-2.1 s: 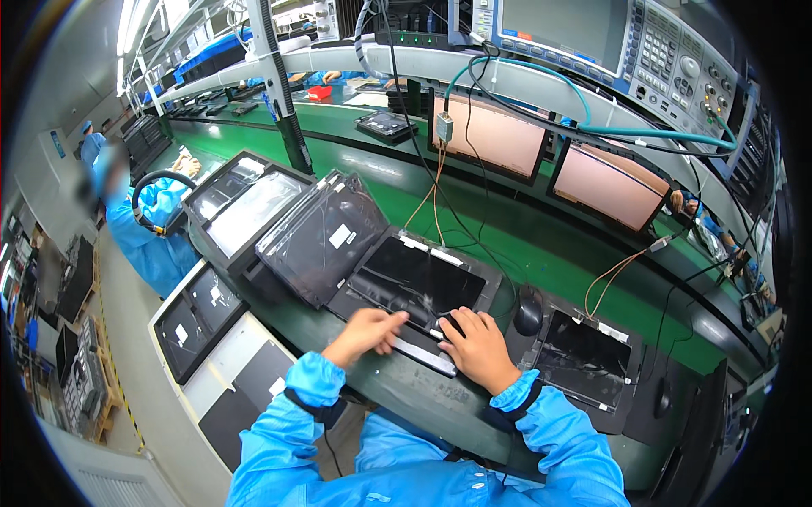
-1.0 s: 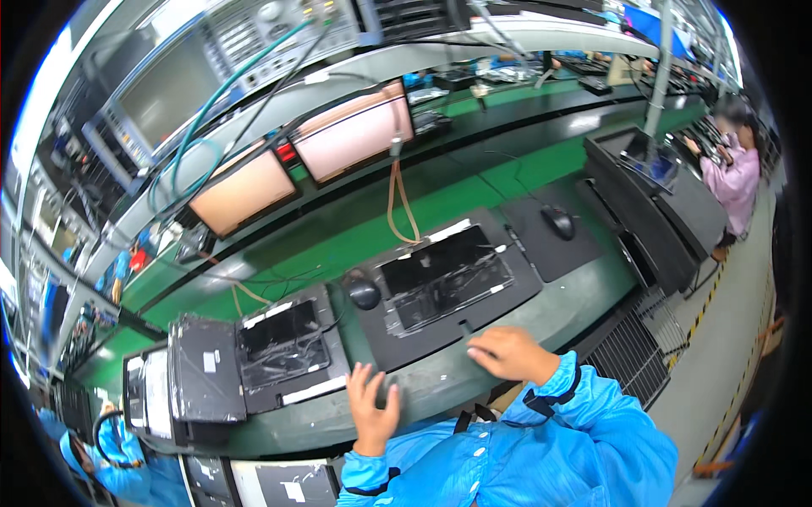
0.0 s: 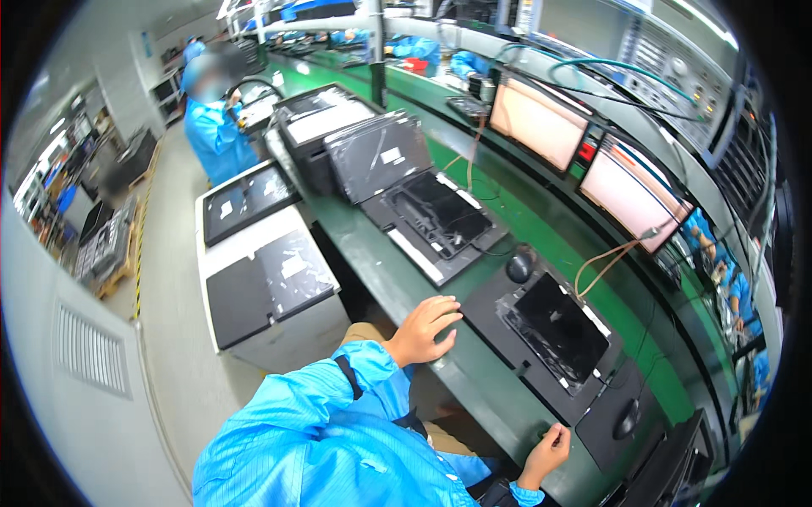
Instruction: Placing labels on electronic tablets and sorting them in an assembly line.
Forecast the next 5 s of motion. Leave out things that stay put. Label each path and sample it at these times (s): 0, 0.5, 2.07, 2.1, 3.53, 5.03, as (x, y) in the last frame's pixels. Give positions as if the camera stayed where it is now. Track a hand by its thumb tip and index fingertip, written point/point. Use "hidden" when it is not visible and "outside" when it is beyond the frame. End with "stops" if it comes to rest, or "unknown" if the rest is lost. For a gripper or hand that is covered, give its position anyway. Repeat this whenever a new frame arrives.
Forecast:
left hand: (450, 336)/(460, 317) (308, 314)/(282, 282) (469, 349)/(487, 319) (473, 354)/(492, 323) (476, 357)/(494, 331) unknown
right hand: (557, 424)/(550, 429) (563, 427)/(558, 432) (543, 415)/(541, 418) (547, 420)/(544, 423) unknown

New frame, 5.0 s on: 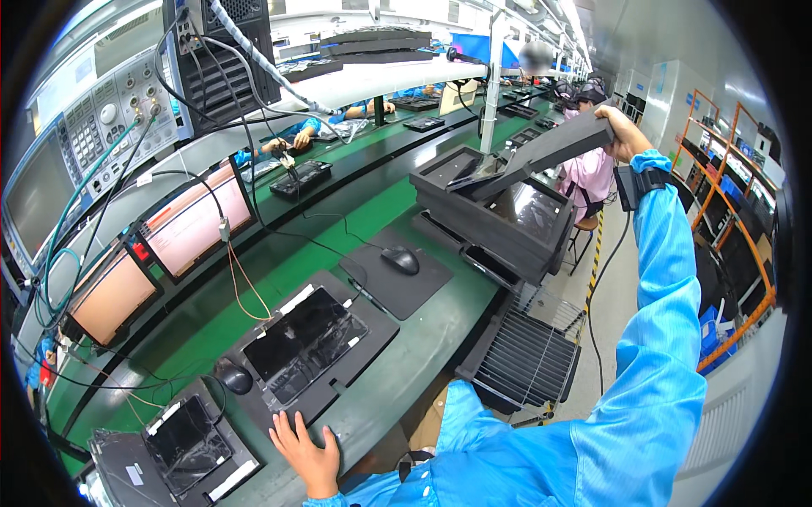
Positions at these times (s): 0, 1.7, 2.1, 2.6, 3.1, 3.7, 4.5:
film-wrapped grey tablet: (304, 343) (304, 343) (304, 343) (302, 341) (208, 456) outside outside
black foam sheet: (546, 152) (525, 334) (523, 324) stops
right hand: (597, 108)/(593, 114) (483, 367)/(492, 362) (456, 369)/(460, 364) (351, 303)/(347, 299) (370, 264)/(373, 259) (375, 274)/(387, 271) outside

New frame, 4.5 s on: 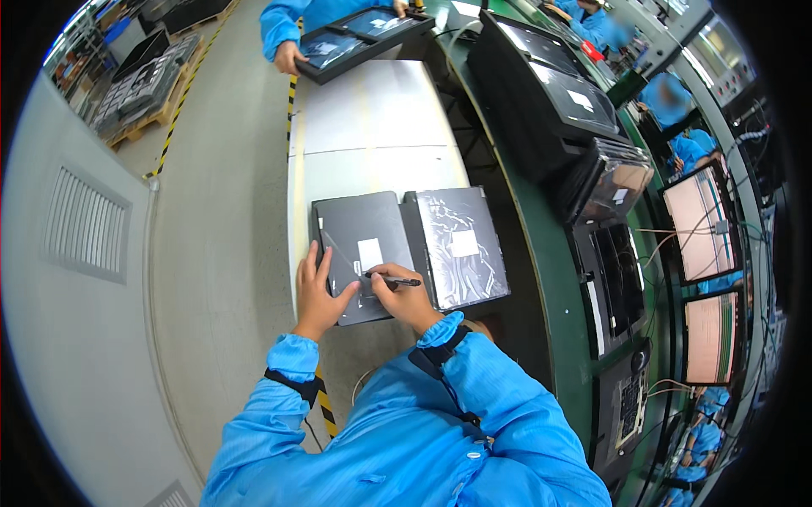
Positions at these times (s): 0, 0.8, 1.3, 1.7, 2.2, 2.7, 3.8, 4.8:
film-wrapped grey tablet: (365, 253) (364, 253) (384, 180) hidden hidden hidden (380, 173) (380, 173)
film-wrapped grey tablet: (614, 185) (614, 185) (614, 185) (614, 185) (614, 188) (643, 199) (598, 364) (601, 425)
black marker pen: (393, 279) (577, 340) (588, 379) (586, 387) stops
film-wrapped grey tablet: (461, 246) (462, 244) (459, 169) hidden hidden hidden (452, 162) (452, 162)
black foam sheet: (411, 234) (426, 243) (441, 171) hidden hidden hidden hidden hidden
left hand: (352, 286)/(328, 248) (410, 319)/(417, 280) (450, 218)/(449, 187) (596, 188)/(610, 152) (609, 183)/(619, 148) (637, 190)/(640, 171) (586, 345)/(586, 343) (578, 408)/(583, 396)
right hand: (375, 276)/(375, 271) (560, 355)/(561, 362) (584, 390)/(592, 398) (600, 443)/(603, 447) (605, 489)/(617, 493) (616, 476)/(624, 479) (611, 456)/(615, 454) (603, 454)/(616, 443)

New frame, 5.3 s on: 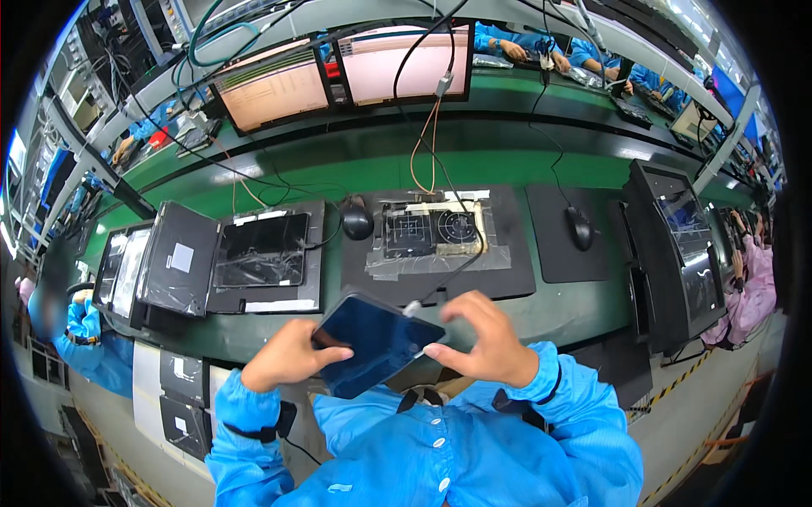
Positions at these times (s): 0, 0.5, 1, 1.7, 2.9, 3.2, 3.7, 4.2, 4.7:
film-wrapped grey tablet: (261, 251) (261, 251) (261, 251) (261, 251) (259, 435) (250, 435) (244, 432) (236, 429) (227, 424)
film-wrapped grey tablet: (374, 342) (450, 242) (444, 240) (451, 233) stops
film-wrapped grey tablet: (679, 209) (679, 209) (679, 209) (679, 209) (679, 209) (679, 209) (679, 209) (681, 221) (408, 288)
left hand: (354, 354)/(347, 338) (413, 283)/(381, 234) (416, 287)/(392, 241) (358, 279)/(333, 247) (236, 442)/(239, 437) (230, 441)/(231, 439) (298, 358)/(294, 346) (468, 358)/(473, 347) (360, 343)/(387, 308)
right hand: (432, 346)/(443, 322) (509, 250)/(499, 248) (491, 280)/(502, 245) (430, 264)/(434, 246) (340, 226)/(349, 200) (346, 231)/(352, 197) (662, 244)/(687, 232) (692, 235)/(693, 246) (483, 269)/(473, 274)

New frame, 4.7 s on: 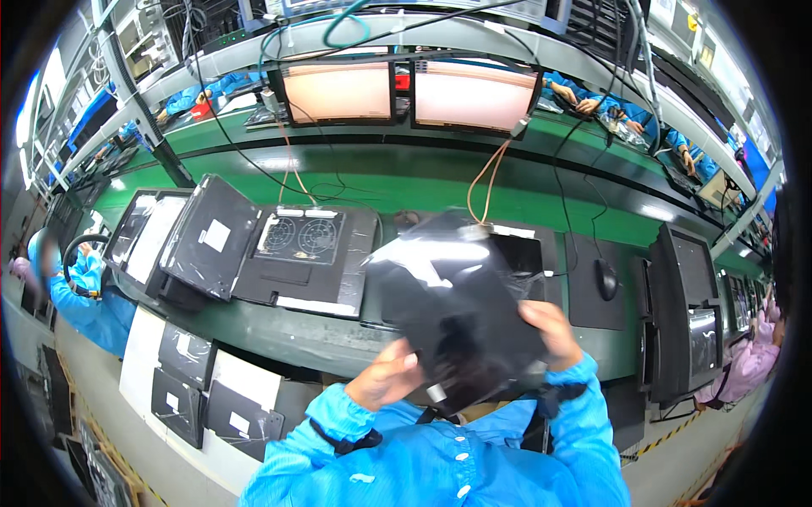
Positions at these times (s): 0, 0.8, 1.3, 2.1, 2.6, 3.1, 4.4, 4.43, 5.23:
film-wrapped grey tablet: (244, 421) (244, 421) (244, 421) (244, 421) hidden hidden (254, 423) (255, 423) outside
film-wrapped grey tablet: (454, 311) (262, 328) (267, 331) (299, 247) (307, 247) stops
black foam sheet: (624, 412) hidden hidden hidden hidden (603, 417) (602, 459) (602, 458) (216, 442)
left hand: (411, 357)/(436, 327) (264, 356)/(269, 336) (271, 356)/(273, 336) (296, 276)/(300, 291) (291, 290)/(264, 253) (230, 385)/(216, 384) (219, 393)/(221, 406) (217, 393)/(222, 408) outside
right hand: (527, 303)/(515, 307) (328, 329)/(323, 312) (329, 336)/(325, 321) (341, 290)/(334, 267) (337, 295)/(332, 274) (604, 426)/(612, 441) (620, 451)/(618, 451) (620, 453)/(619, 453) (267, 455)/(269, 444)

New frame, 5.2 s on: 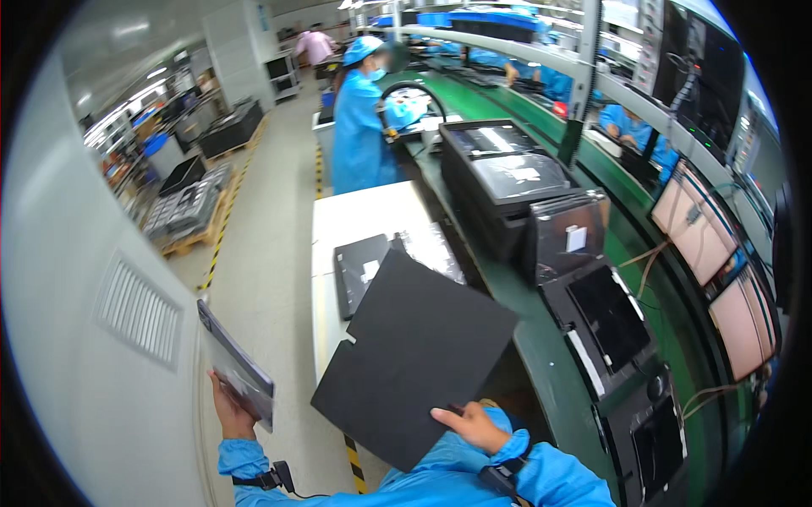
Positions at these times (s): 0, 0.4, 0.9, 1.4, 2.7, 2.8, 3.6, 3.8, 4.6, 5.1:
film-wrapped grey tablet: (237, 364) (298, 383) (349, 361) (449, 319) hidden hidden hidden hidden hidden hidden
black foam sheet: (412, 357) (419, 373) (417, 319) (372, 367) hidden hidden hidden hidden hidden hidden
left hand: (205, 371)/(225, 360) (248, 382)/(268, 381) (287, 354)/(311, 355) (419, 273)/(408, 285) (571, 477)/(571, 478) (584, 494)/(580, 493) unknown
right hand: (433, 409)/(432, 399) (432, 406)/(425, 413) (403, 359)/(396, 372) (472, 412)/(467, 417) unknown

